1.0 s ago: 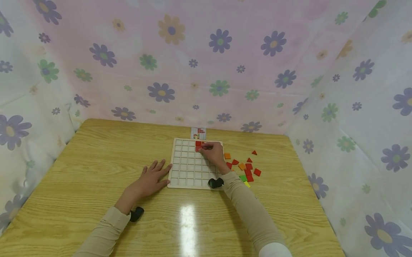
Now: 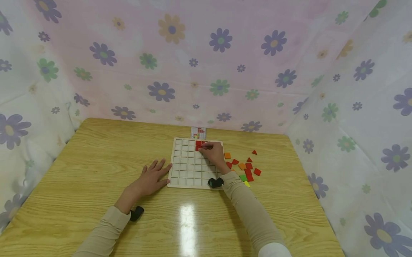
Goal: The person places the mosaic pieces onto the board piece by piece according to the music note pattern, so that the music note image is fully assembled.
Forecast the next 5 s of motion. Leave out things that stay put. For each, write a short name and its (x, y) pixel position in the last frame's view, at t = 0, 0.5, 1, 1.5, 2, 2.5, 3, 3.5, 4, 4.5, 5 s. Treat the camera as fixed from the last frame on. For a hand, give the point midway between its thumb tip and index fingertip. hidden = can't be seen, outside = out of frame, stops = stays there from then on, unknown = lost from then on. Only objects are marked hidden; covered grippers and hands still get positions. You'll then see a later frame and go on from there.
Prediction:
red square mosaic piece: (249, 166) (249, 166) (249, 166) (249, 166) (249, 166) (249, 166) (248, 166) (248, 165) (244, 160) (228, 161) (216, 162)
right hand: (203, 148) (204, 147) (214, 143) (244, 151) (256, 165) (255, 166) (254, 166) (254, 166) (248, 160) (234, 160) (220, 161)

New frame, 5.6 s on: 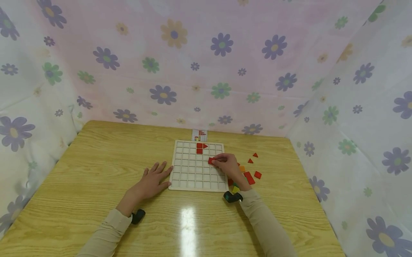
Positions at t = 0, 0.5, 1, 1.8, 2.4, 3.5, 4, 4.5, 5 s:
red square mosaic piece: (211, 161) (210, 158) (210, 154) (207, 151) stops
right hand: (216, 161) (215, 157) (214, 153) (212, 150) (211, 150) (211, 151) (212, 150) (227, 147) (255, 157)

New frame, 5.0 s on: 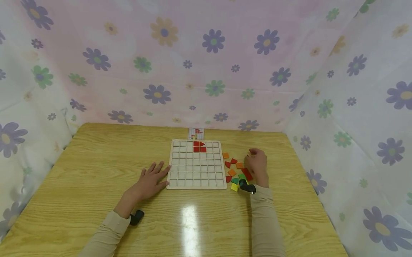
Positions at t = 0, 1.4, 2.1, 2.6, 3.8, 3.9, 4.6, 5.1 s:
red triangle mosaic piece: hidden (244, 156) (223, 153) (214, 155) (210, 149) stops
right hand: (252, 153) (247, 155) (226, 155) (216, 155) (212, 149) stops

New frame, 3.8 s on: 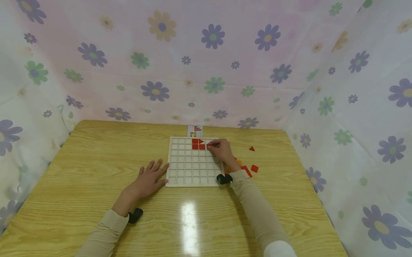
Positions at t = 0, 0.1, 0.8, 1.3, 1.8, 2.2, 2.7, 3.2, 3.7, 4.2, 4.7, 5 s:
right hand: (211, 147) (211, 147) (210, 146) (210, 147) (211, 147) (211, 147) (211, 147) (210, 147) (212, 145) (215, 144) (221, 144) (227, 147)

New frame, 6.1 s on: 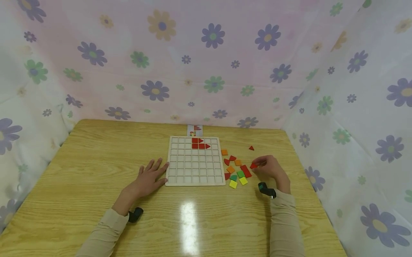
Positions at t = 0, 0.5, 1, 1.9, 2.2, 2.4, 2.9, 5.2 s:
red square mosaic piece: (254, 166) (253, 165) (253, 165) (245, 158) (230, 158) (222, 160) (203, 167) (196, 152)
right hand: (257, 167) (257, 167) (257, 167) (248, 159) (235, 158) (228, 160) (208, 166) (201, 151)

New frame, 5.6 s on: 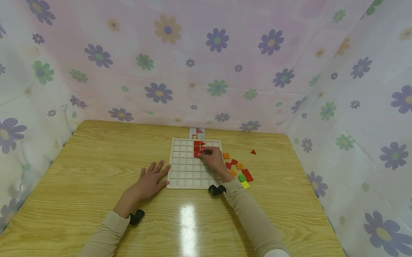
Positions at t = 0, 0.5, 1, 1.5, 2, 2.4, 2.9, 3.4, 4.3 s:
right hand: (202, 154) (202, 154) (202, 154) (202, 154) (202, 154) (202, 154) (203, 154) (214, 154) (250, 170)

